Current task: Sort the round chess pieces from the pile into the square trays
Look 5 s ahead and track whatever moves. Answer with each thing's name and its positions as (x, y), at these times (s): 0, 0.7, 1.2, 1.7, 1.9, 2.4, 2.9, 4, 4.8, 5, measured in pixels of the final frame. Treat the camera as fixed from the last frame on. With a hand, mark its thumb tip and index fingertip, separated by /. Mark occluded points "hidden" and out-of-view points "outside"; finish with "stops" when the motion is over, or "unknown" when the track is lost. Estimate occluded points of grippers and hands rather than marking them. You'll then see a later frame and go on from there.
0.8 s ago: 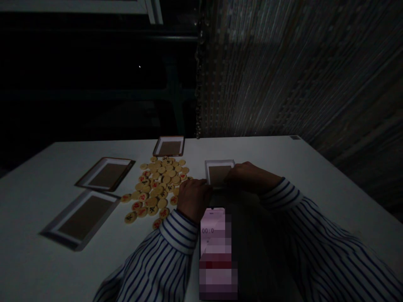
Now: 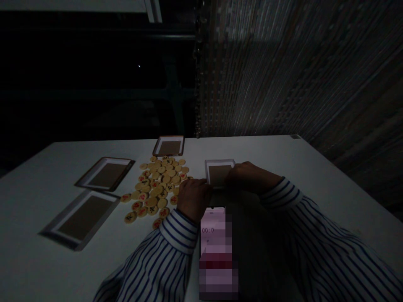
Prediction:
left hand: (211, 190)/(213, 189) (211, 190)/(213, 189) (211, 191)/(212, 190) (211, 190)/(213, 189) (211, 190)/(212, 189) (207, 183)/(208, 178) (184, 172)/(184, 169) (148, 181)/(150, 178) (155, 203)/(155, 192) (157, 208)/(157, 194)
right hand: (233, 184)/(230, 186) (231, 183)/(235, 185) (237, 175)/(234, 177) (240, 175)/(238, 176) (241, 175)/(238, 177) (241, 170)/(237, 169) (242, 164)/(236, 161) (200, 174)/(197, 170) (161, 187)/(159, 184) (162, 186)/(159, 183)

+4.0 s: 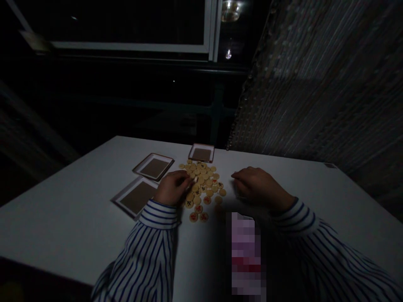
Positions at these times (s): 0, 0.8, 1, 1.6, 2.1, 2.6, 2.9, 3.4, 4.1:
round wooden chess piece with red character: hidden hidden hidden (189, 190) (189, 182) (191, 180) (191, 182) (192, 184) (181, 197)
left hand: (191, 179)/(190, 177) (192, 199)/(191, 189) (192, 203)/(193, 192) (191, 196)/(191, 188) (192, 185)/(191, 178) (191, 182)/(193, 182) (191, 182)/(193, 183) (193, 190)/(193, 179) (182, 202)/(183, 191)
right hand: (237, 182)/(231, 178) (199, 186)/(196, 183) (199, 185)/(196, 183) (199, 186)/(195, 184) (198, 184)/(193, 180) (196, 184)/(192, 181) (195, 183)/(191, 181) (195, 183)/(192, 181) (197, 178)/(194, 177)

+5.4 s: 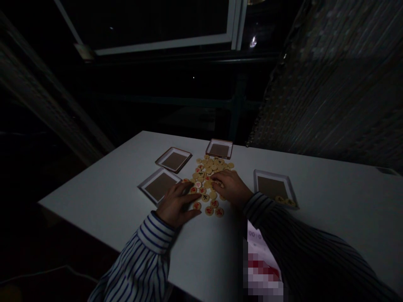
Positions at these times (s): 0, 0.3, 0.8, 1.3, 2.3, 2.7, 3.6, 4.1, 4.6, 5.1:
round wooden chess piece with black character: hidden hidden hidden (210, 176) (206, 176) (185, 180) (185, 190) stops
left hand: (198, 210)/(200, 194) (197, 176)/(199, 169) (199, 177)/(204, 173) (207, 182)/(207, 170) (207, 182)/(207, 173) (186, 183)/(186, 176) (184, 193)/(187, 183) (189, 203)/(191, 192) (188, 202)/(190, 193) (190, 196)/(191, 188)
right hand: (213, 184)/(210, 179) (212, 187)/(210, 182) (212, 187)/(210, 183) (214, 177)/(211, 176) (213, 175)/(211, 176) (215, 174)/(214, 175) (215, 177)/(213, 178) (212, 182)/(210, 183) stops

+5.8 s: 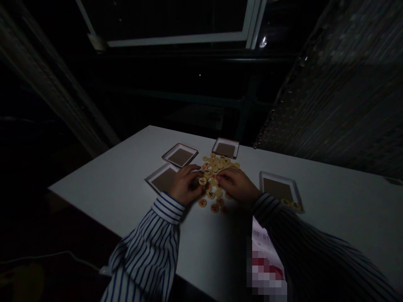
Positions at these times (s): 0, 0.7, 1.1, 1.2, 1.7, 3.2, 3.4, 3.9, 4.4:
round wooden chess piece with black character: (203, 180) (223, 177) (240, 177) (243, 177) (253, 174) (259, 181) stops
left hand: (202, 185)/(204, 177) (222, 183)/(224, 173) (239, 183)/(242, 174) (242, 184)/(246, 174) (252, 180)/(254, 172) (262, 188)/(252, 179) (262, 187)/(253, 181) (260, 185)/(256, 181) (259, 183)/(255, 180)
right hand: (218, 178)/(216, 179) (246, 173)/(240, 171) (258, 176)/(251, 173) (260, 175)/(254, 173) (267, 173)/(260, 173) (263, 179)/(260, 178) (262, 180)/(259, 179) stops

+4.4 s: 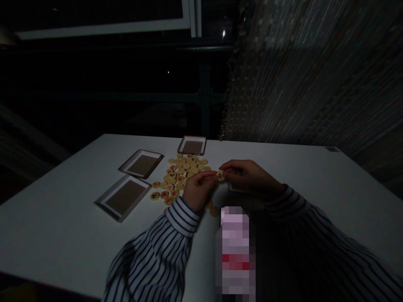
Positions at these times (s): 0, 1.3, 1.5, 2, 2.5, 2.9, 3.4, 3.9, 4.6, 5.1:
round wooden chess piece with black character: (221, 175) (227, 172) (231, 173) (241, 174) (243, 177) (244, 181) (243, 183) (241, 185) hidden hidden
left hand: (220, 177)/(218, 174) (220, 180)/(221, 175) (222, 184)/(225, 180) (228, 192)/(231, 187) (229, 193)/(231, 189) (229, 194)/(231, 191) stops
right hand: (224, 175)/(219, 172) (228, 178)/(225, 170) (233, 177)/(229, 170) (242, 175)/(240, 172) (246, 179)/(243, 177) (246, 183)/(245, 182) (244, 186)/(244, 187) (243, 186)/(242, 186) (244, 188)/(240, 188) (245, 189)/(240, 189)

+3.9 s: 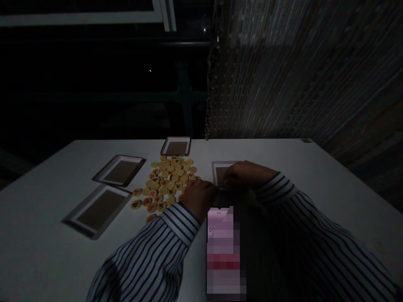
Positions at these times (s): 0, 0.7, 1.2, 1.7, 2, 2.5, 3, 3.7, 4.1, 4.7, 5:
right hand: (229, 183)/(228, 184) (230, 185)/(226, 186) (230, 186)/(226, 187) (229, 185)/(226, 185) (230, 185)/(225, 186) (229, 187)/(224, 187) (236, 180)/(231, 182) (238, 182)/(234, 185) (239, 183)/(234, 185) (244, 179)/(240, 184) (244, 180)/(241, 184)

